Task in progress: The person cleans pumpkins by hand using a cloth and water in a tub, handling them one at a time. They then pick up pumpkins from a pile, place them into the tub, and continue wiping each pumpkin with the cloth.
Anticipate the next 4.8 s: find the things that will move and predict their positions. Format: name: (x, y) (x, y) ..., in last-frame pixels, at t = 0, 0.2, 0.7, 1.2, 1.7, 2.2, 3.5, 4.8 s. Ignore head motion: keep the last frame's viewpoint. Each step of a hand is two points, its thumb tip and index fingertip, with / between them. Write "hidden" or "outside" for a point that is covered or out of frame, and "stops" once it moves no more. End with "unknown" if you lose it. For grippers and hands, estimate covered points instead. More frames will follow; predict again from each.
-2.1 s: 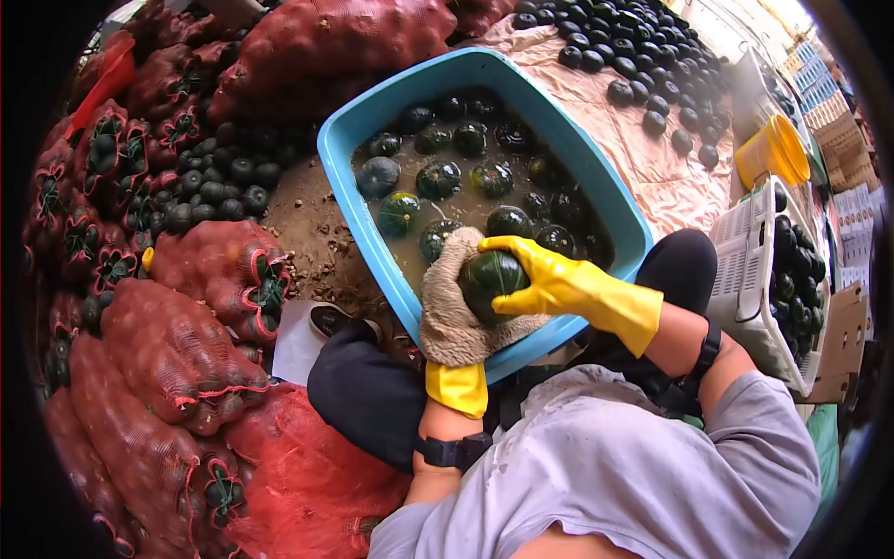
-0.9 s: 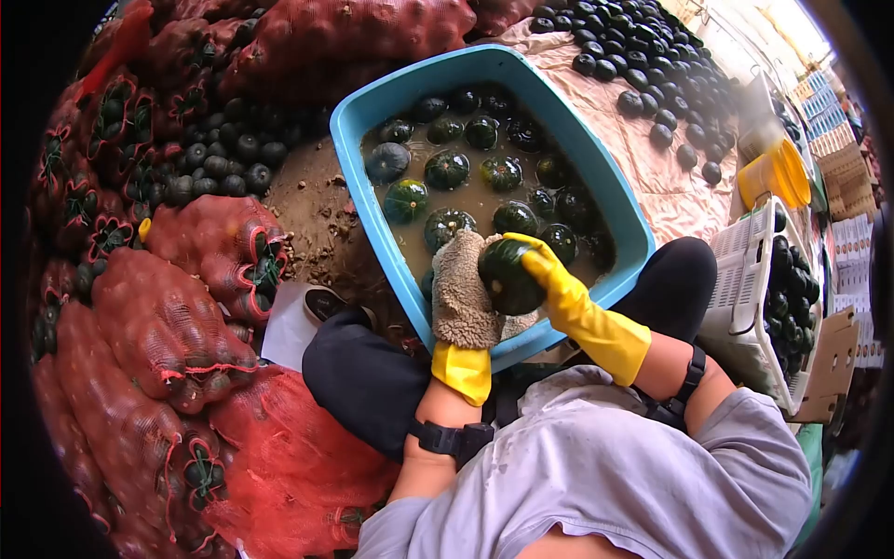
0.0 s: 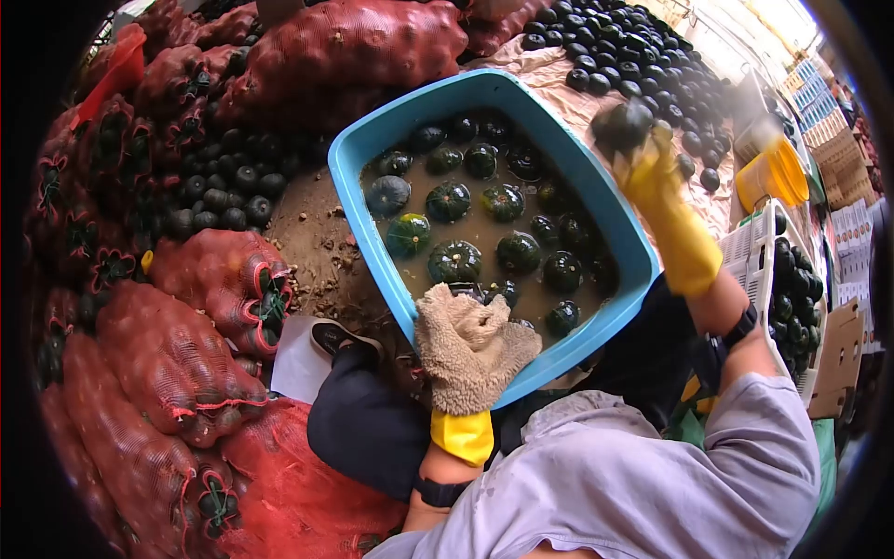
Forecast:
beige fuzzy cloth: (468, 349) (472, 352) (460, 351) (488, 343) (476, 342) (464, 349) (456, 360) (472, 367)
dark green pumpkin: (454, 263) (454, 263) (482, 271) (512, 280) (508, 306) (506, 325) (494, 333) (495, 326)
left hand: (486, 315)/(479, 301) (499, 320)/(478, 302) (493, 311)/(457, 294) (529, 309)/(495, 276) (526, 308)/(507, 274) (507, 310)/(495, 286) (469, 303)/(483, 294) (528, 330)/(490, 289)
right hand: (616, 151)/(597, 142) (496, 180)/(487, 162) (461, 280)/(444, 268) (499, 296)/(508, 252) (504, 306)/(496, 279) (506, 340)/(496, 286) (496, 350)/(499, 303) (495, 335)/(510, 296)

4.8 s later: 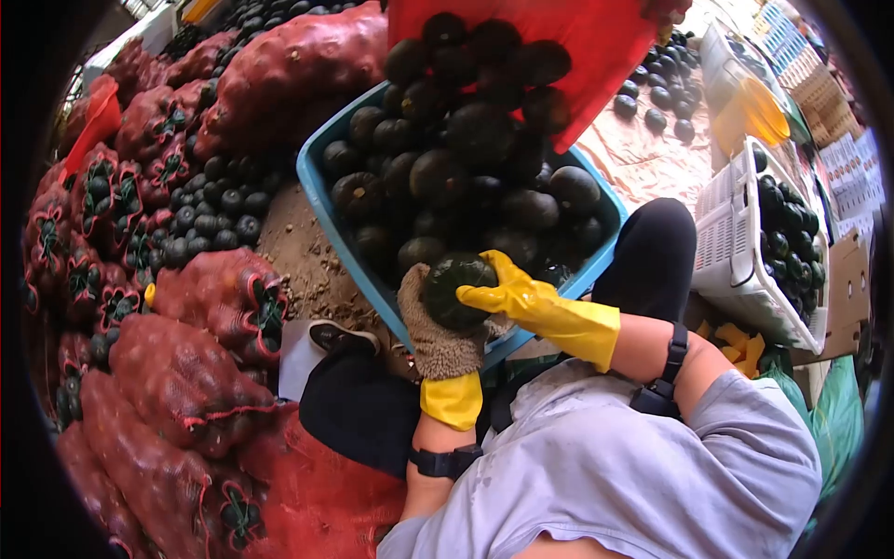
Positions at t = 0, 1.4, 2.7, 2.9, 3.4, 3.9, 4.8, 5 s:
beige fuzzy cloth: (440, 333) (441, 321) (445, 318) (430, 333) (430, 335) (409, 331) (426, 326) (412, 335)
dark green pumpkin: hidden hidden (453, 250) (444, 306) (446, 296) (445, 293) (452, 278) (457, 308)
left hand: (489, 288)/(447, 255) (458, 278)/(438, 274) (488, 281)/(447, 242) (432, 270)/(431, 239) (478, 290)/(430, 257) (445, 281)/(425, 258) stops
right hand: (457, 297)/(474, 262) (589, 209)/(574, 197) (442, 297)/(434, 243) (445, 307)/(430, 262) (452, 311)/(434, 248) (446, 302)/(439, 254) (462, 296)/(461, 246) (466, 328)/(446, 266)

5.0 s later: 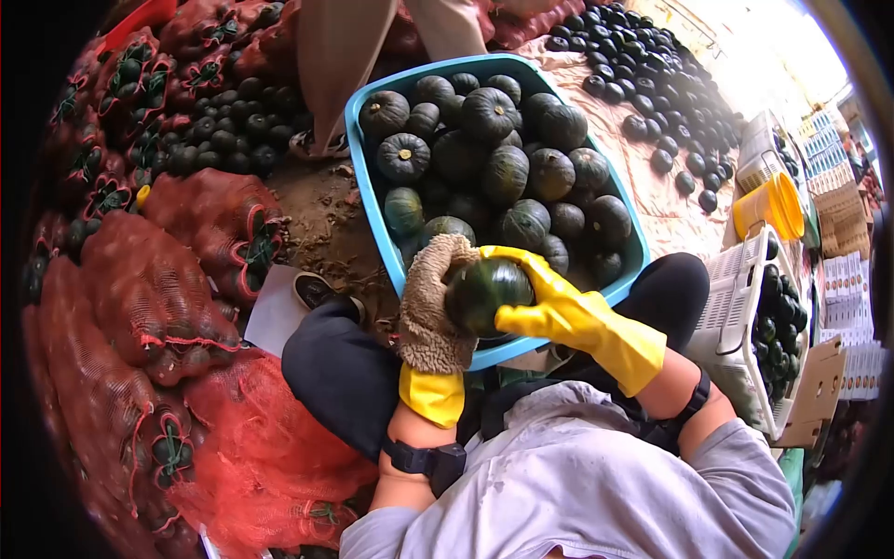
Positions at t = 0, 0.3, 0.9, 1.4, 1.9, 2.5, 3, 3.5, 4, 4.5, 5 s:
beige fuzzy cloth: (433, 310) (433, 314) (426, 309) (453, 311) (491, 310) (468, 269) (461, 290) (481, 273) (459, 286) (492, 290) (476, 283)
dark green pumpkin: (489, 296) (474, 287) (707, 93) hidden hidden hidden hidden hidden hidden hidden hidden
large dark green pumpkin: (586, 195) (586, 195) (586, 195) (563, 273) (668, 200) (552, 271) (499, 223) (577, 214) (534, 285) (549, 223) (536, 247)
left hand: (481, 271)/(469, 240) (459, 260)/(461, 238) (422, 255)/(435, 245) (501, 286)/(500, 269) (512, 329)/(506, 319) (507, 234)/(519, 217) (538, 249)/(512, 210) (527, 273)/(508, 218) (497, 231)/(511, 213) (524, 230)/(519, 205) (546, 275)/(523, 215)
right hand: (495, 318)/(488, 251) (479, 331)/(480, 240) (604, 162)/(598, 135) (555, 278)/(545, 248) (682, 199)/(635, 178) (516, 296)/(528, 229) (485, 244)/(498, 187) (615, 190)/(570, 179) (503, 304)/(517, 231) (510, 240)/(535, 187) (512, 245)/(520, 199)

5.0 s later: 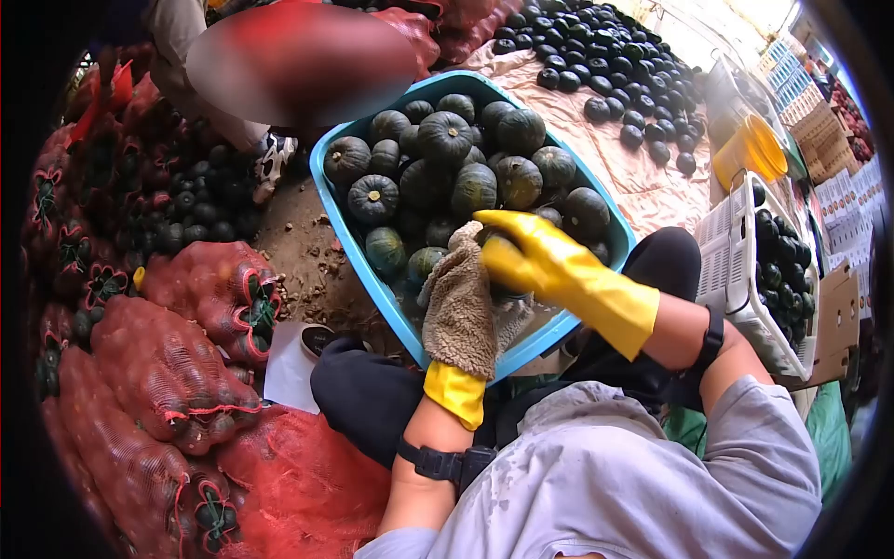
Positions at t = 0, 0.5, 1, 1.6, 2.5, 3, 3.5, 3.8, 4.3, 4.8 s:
beige fuzzy cloth: (462, 307) (453, 319) (452, 317) (459, 315) (461, 316) (464, 313) (478, 326) (455, 312) (460, 303) (453, 326)
large dark green pumpkin: (503, 266) (507, 300) (495, 286) (493, 272) hidden hidden hidden hidden hidden hidden
dark brownish-green pumpkin: (517, 182) (517, 182) (517, 182) (517, 182) (517, 180) (575, 231) (498, 242) (480, 251) (483, 257) (495, 283)
left hand: (528, 284)/(493, 232) (511, 292)/(486, 249) (446, 263)/(462, 253) (448, 248)/(472, 239) (459, 262)/(472, 247) (464, 260)/(486, 253) (473, 253)/(496, 217) (439, 250)/(455, 234) (453, 234)/(481, 221) (516, 285)/(481, 246)
right hand: (488, 264)/(487, 217) (512, 322)/(497, 252) (503, 282)/(496, 242) (499, 296)/(508, 226) (511, 173)/(532, 151) (578, 205)/(548, 193) (483, 252)/(491, 214) (484, 239)/(481, 207) (471, 265)/(475, 223) (493, 252)/(478, 240)

